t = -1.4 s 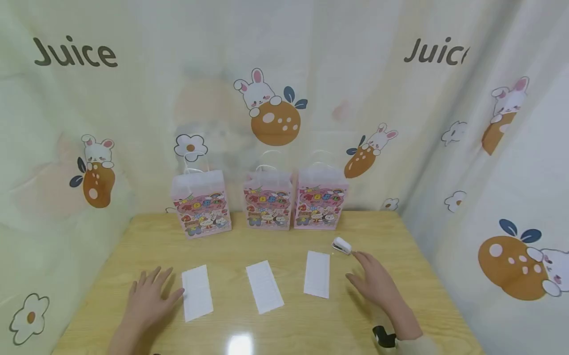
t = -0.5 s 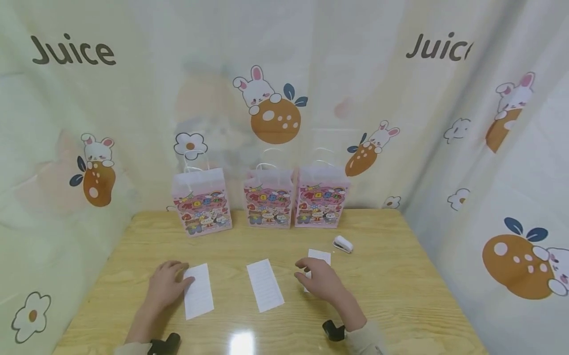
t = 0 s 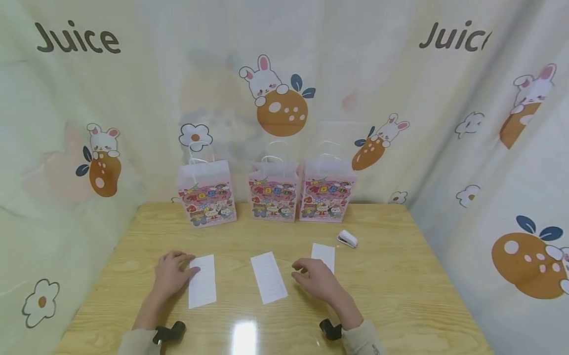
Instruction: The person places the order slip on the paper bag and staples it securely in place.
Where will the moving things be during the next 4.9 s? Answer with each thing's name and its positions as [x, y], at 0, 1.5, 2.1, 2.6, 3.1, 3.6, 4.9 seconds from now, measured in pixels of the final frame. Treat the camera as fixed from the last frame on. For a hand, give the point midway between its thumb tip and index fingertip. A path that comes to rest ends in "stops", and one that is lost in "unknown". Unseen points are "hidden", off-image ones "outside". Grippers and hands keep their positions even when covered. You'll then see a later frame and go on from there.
white paper order slip: [202, 280] [203, 256] [198, 215] [201, 199] [207, 196] [212, 198] [217, 203]
pink cartoon paper bag: [207, 194] [207, 194] [207, 194] [207, 194] [208, 195] [212, 200] [216, 209]
left hand: [209, 260] [206, 235] [201, 200] [201, 188] [205, 185] [210, 189] [209, 195]
right hand: [302, 267] [289, 261] [279, 256] [265, 230] [244, 198] [234, 184] [239, 195]

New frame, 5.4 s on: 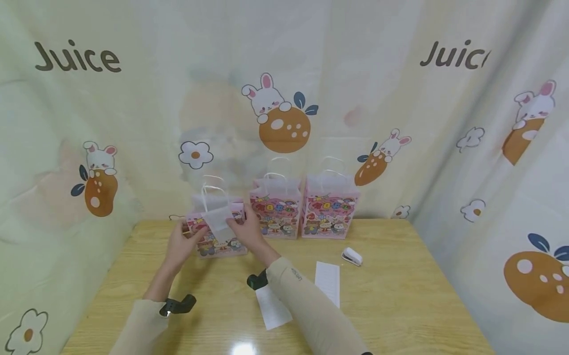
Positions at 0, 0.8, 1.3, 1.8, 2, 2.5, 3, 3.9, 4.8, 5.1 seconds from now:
white paper order slip: [220, 223] [217, 229] [217, 230] [220, 232] [220, 231] [220, 230] [220, 230] [221, 232] [222, 236] [223, 238]
pink cartoon paper bag: [217, 228] [215, 237] [215, 237] [217, 239] [217, 238] [218, 238] [218, 238] [219, 241] stops
small white stapler: [352, 256] [352, 256] [352, 256] [352, 256] [352, 256] [352, 257] [350, 247] [273, 225] [217, 210] [218, 212]
left hand: [215, 224] [216, 214] [216, 216] [217, 215] [218, 214] [218, 216] [214, 215] [220, 212] stops
right hand: [242, 215] [241, 220] [255, 222] [349, 239] [358, 246] [362, 260] [355, 246] [277, 220] [226, 208] [227, 213]

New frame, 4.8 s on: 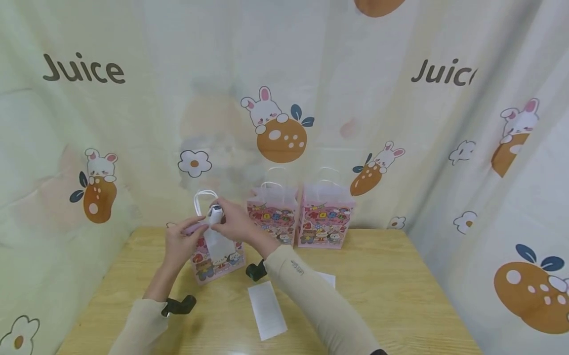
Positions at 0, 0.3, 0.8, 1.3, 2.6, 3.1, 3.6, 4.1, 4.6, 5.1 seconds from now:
white paper order slip: [219, 243] [220, 244] [221, 243] [220, 247] [218, 248] [217, 245] [215, 238] [216, 228] [216, 219] [215, 217]
pink cartoon paper bag: [217, 248] [217, 249] [218, 248] [217, 251] [214, 252] [214, 251] [213, 247] [212, 236] [213, 227] [213, 225]
small white stapler: [214, 216] [215, 219] [216, 221] [215, 219] [212, 222] [214, 223] [237, 221] [278, 224] [315, 241] [341, 250]
left hand: [218, 221] [218, 222] [217, 221] [225, 222] [225, 225] [214, 224] [212, 219] [214, 209] [215, 201] [214, 199]
right hand: [223, 215] [224, 219] [225, 222] [224, 220] [224, 226] [223, 223] [241, 221] [279, 222] [315, 238] [342, 245]

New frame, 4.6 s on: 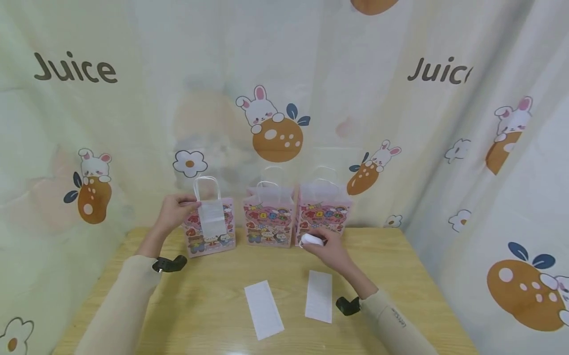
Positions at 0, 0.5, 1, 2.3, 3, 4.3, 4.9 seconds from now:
small white stapler: [312, 241] [338, 249] [353, 255] [371, 265] [371, 269] stops
left hand: [211, 201] [211, 199] [198, 196] [233, 275] [254, 283] [262, 289] [257, 290]
right hand: [312, 237] [338, 244] [354, 249] [374, 260] [373, 263] [330, 243] [305, 213]

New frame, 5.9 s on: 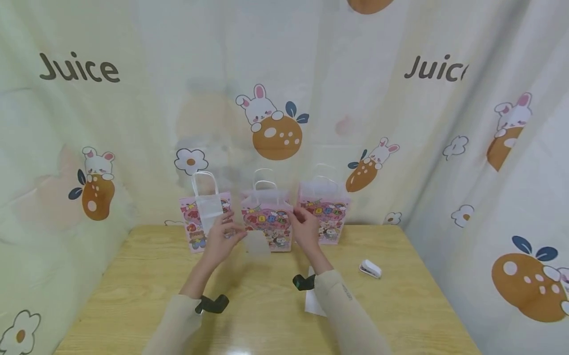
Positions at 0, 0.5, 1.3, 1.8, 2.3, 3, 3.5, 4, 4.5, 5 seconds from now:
white paper order slip: [258, 245] [271, 243] [261, 238] stops
pink cartoon paper bag: [267, 221] [264, 229] [266, 240] [264, 240] [263, 243] stops
left hand: [256, 231] [266, 229] [265, 216] stops
right hand: [297, 210] [295, 222] [289, 215] [284, 218] [281, 218] [281, 220] [285, 220] [331, 234] [366, 251] [372, 260]

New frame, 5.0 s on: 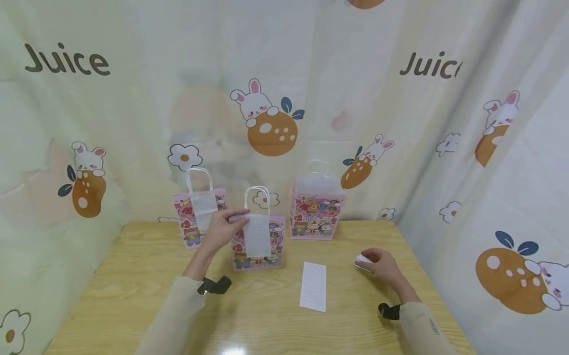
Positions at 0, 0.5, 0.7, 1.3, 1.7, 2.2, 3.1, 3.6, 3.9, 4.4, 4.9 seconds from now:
small white stapler: [365, 262] [365, 260] [364, 258] [347, 236] [320, 226] [285, 215] [257, 213] stops
right hand: [366, 255] [365, 256] [366, 254] [355, 226] [320, 223] [291, 215] [265, 210] [266, 215] [267, 216] stops

